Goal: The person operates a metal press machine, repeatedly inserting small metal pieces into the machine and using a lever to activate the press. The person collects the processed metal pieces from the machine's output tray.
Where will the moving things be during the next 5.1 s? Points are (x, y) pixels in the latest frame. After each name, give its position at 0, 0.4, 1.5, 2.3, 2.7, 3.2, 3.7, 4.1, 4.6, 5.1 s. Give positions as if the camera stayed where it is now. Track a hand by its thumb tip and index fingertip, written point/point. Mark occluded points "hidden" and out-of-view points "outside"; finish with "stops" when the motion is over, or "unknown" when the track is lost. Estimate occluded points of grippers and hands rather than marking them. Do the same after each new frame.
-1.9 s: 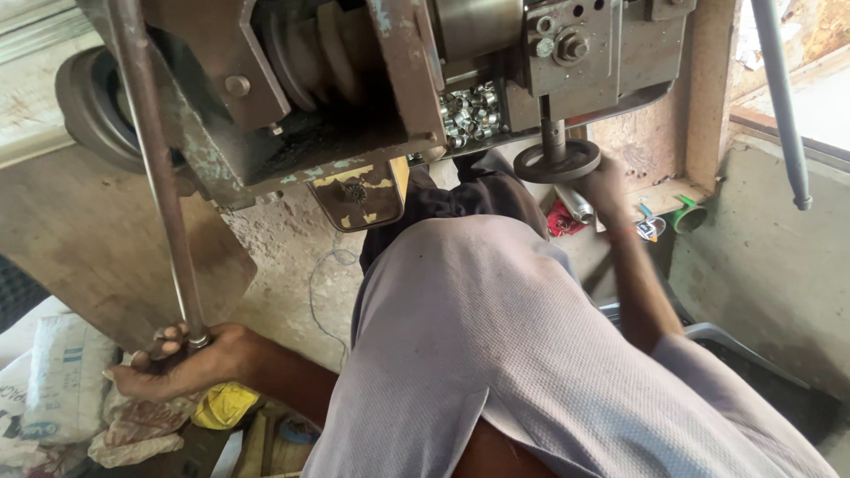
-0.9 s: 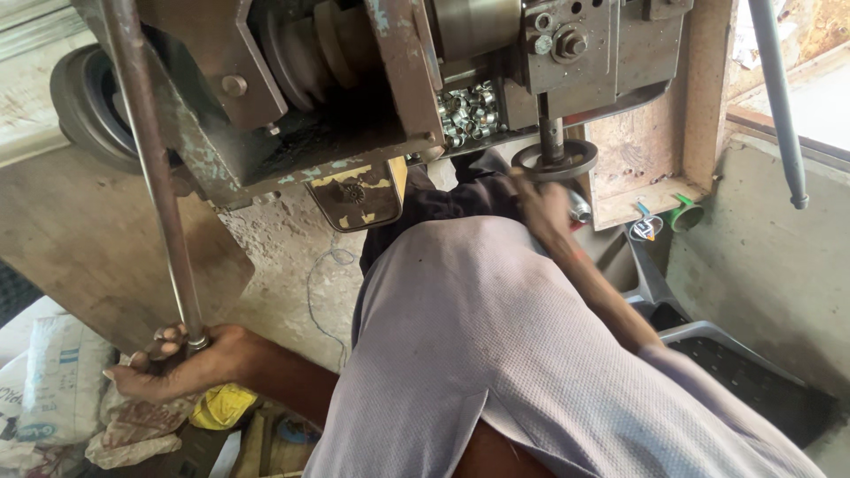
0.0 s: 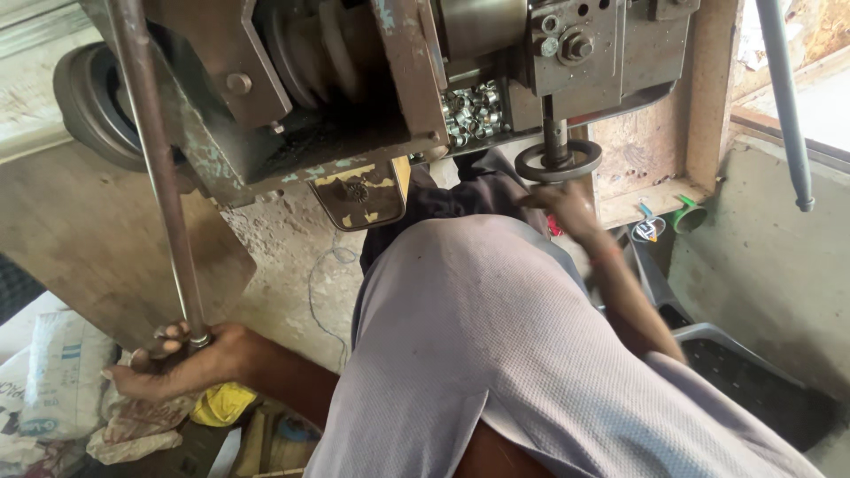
right hand: (541, 188)/(536, 180) (544, 173)/(536, 183) (566, 175)/(562, 171) (569, 160)/(564, 155) (620, 154)/(580, 158) (547, 169)/(537, 179) (536, 189)/(536, 192) (536, 179)/(544, 187) (571, 163)/(554, 176) (616, 154)/(577, 181)

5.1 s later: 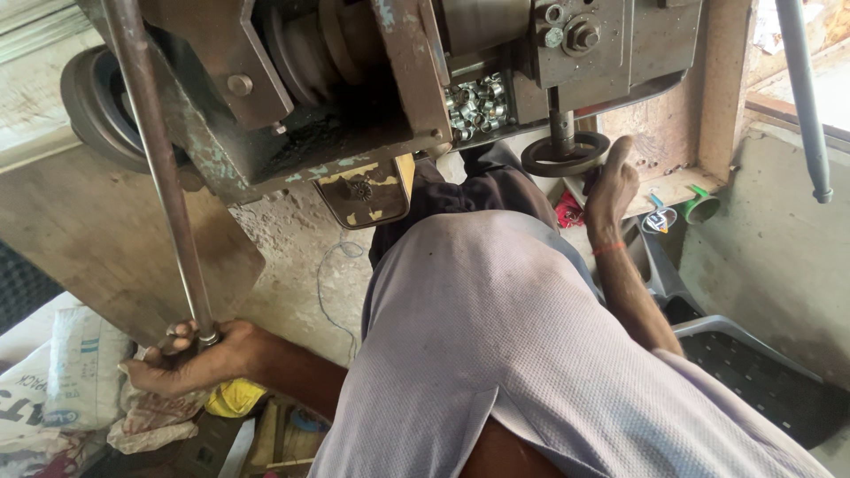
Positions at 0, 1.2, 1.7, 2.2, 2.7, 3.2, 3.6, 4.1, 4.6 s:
right hand: (622, 151)/(582, 178) (566, 162)/(561, 156) (624, 148)/(582, 155) (551, 163)/(544, 174) (544, 185)/(540, 183) (575, 163)/(549, 169) (583, 160)/(559, 173) (605, 153)/(573, 176) (567, 180)/(559, 181)

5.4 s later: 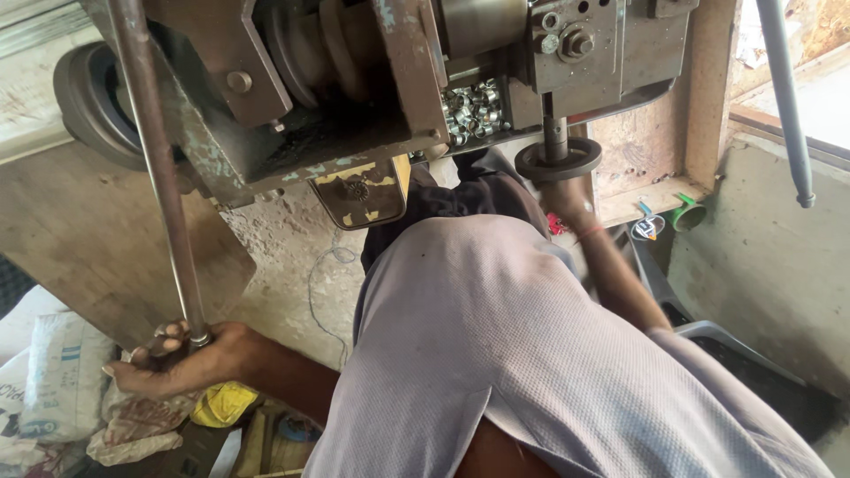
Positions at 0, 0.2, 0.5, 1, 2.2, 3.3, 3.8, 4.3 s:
right hand: (541, 173)/(542, 167) (569, 161)/(549, 180) (621, 147)/(575, 163) (524, 170)/(525, 172) (539, 173)/(528, 181) (567, 176)/(560, 173) (536, 176)/(533, 173) (543, 173)/(534, 181)

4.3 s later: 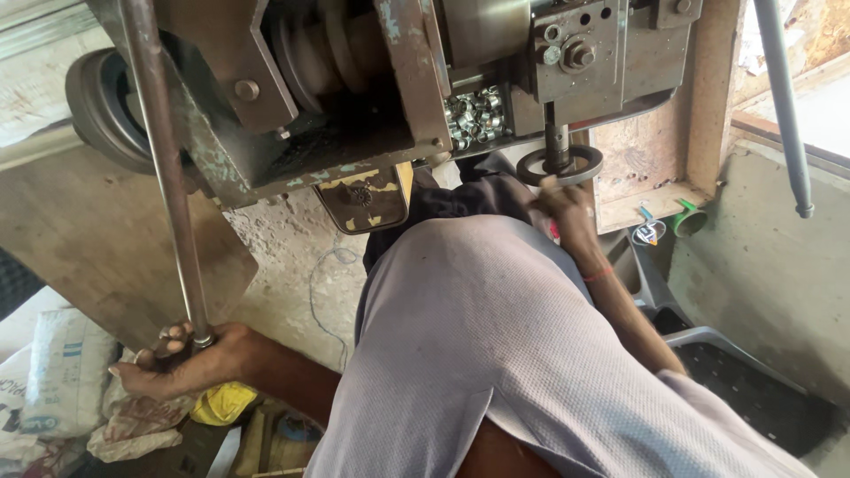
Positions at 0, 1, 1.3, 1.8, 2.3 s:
left hand: (114, 374)/(148, 358) (116, 369)/(138, 354) (131, 370)/(152, 352) (114, 370)/(144, 355) (115, 370)/(147, 356)
right hand: (545, 176)/(535, 184) (564, 167)/(565, 166) (548, 180)/(540, 172) (564, 178)/(561, 171) (611, 159)/(576, 162)

